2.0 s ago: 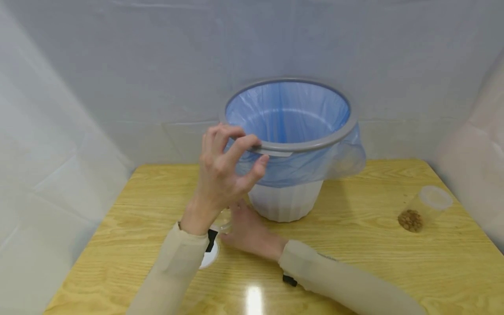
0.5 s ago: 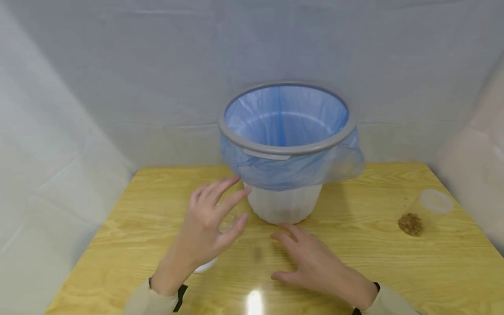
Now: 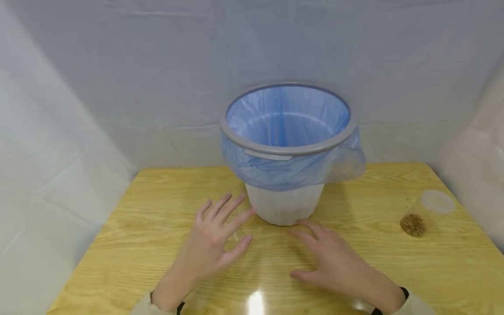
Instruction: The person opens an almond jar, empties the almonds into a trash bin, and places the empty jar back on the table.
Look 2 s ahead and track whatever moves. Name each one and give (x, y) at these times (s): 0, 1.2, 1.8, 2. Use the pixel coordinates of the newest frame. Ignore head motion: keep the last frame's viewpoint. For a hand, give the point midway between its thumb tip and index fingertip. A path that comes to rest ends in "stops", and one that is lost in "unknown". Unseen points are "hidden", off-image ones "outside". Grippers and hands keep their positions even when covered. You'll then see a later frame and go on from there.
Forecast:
left hand: (248, 221) (256, 229) (265, 233) (267, 235)
right hand: (281, 249) (325, 219) (347, 207) (355, 203)

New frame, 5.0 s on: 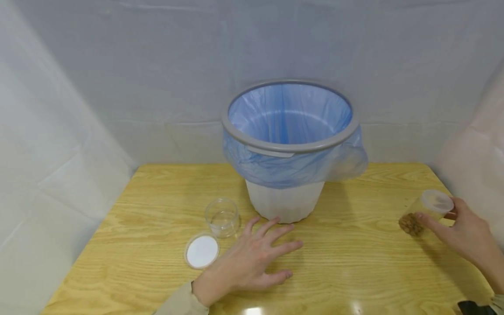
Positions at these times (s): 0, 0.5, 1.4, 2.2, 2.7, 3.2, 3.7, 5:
clear plastic jar with almonds: (423, 214) (423, 215) (425, 219) (413, 223) (397, 228) (379, 233) (365, 239) (337, 244)
translucent screw lid: (437, 201) (437, 202) (426, 200) (402, 210) (384, 218) (365, 224) (350, 231) (322, 242)
left hand: (289, 256) (289, 256) (287, 258) (287, 259) (286, 259) (286, 253) (285, 251) (289, 245)
right hand: (422, 205) (419, 207) (415, 205) (394, 217) (376, 222) (360, 227) (345, 232) (318, 239)

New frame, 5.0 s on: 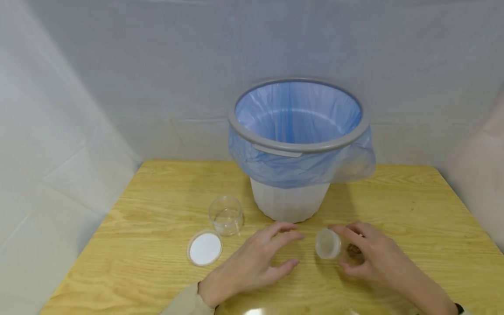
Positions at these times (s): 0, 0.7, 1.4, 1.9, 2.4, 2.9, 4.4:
clear plastic jar with almonds: (343, 247) (330, 254) (327, 256) (325, 255) (324, 259) (323, 262) (321, 254)
translucent screw lid: (328, 244) (314, 252) (310, 255) (304, 254) (301, 257) (300, 261) (300, 242)
left hand: (293, 246) (302, 256) (301, 255) (296, 252) (294, 255) (294, 257) (296, 246)
right hand: (323, 240) (314, 249) (311, 250) (314, 248) (312, 252) (310, 258) (308, 251)

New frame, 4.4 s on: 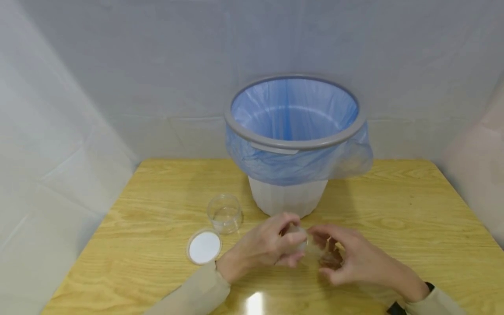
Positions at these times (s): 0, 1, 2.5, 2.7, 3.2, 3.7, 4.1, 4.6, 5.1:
translucent screw lid: (298, 239) (298, 239) (300, 250) (298, 250) (295, 253) stops
left hand: (294, 243) (290, 235) (289, 253) (287, 252) (286, 253) (285, 253) (284, 255) (287, 255) (289, 252)
right hand: (306, 248) (295, 244) (302, 251) stops

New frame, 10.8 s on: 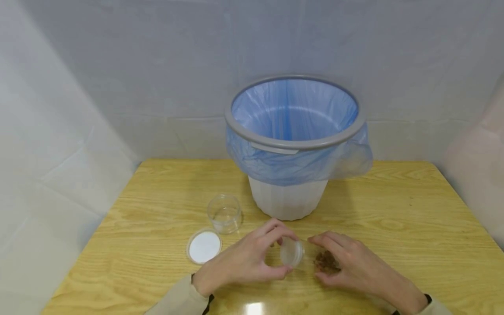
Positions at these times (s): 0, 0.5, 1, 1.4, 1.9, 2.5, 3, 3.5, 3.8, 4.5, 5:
translucent screw lid: (292, 253) (290, 252) (290, 252) (290, 254) (290, 252) (288, 252) (286, 252) (285, 251) (286, 250) (282, 247) (277, 248)
left hand: (287, 251) (286, 250) (287, 250) (286, 253) (286, 252) (285, 249) (283, 249) (282, 247) (282, 244) (280, 243) (271, 252)

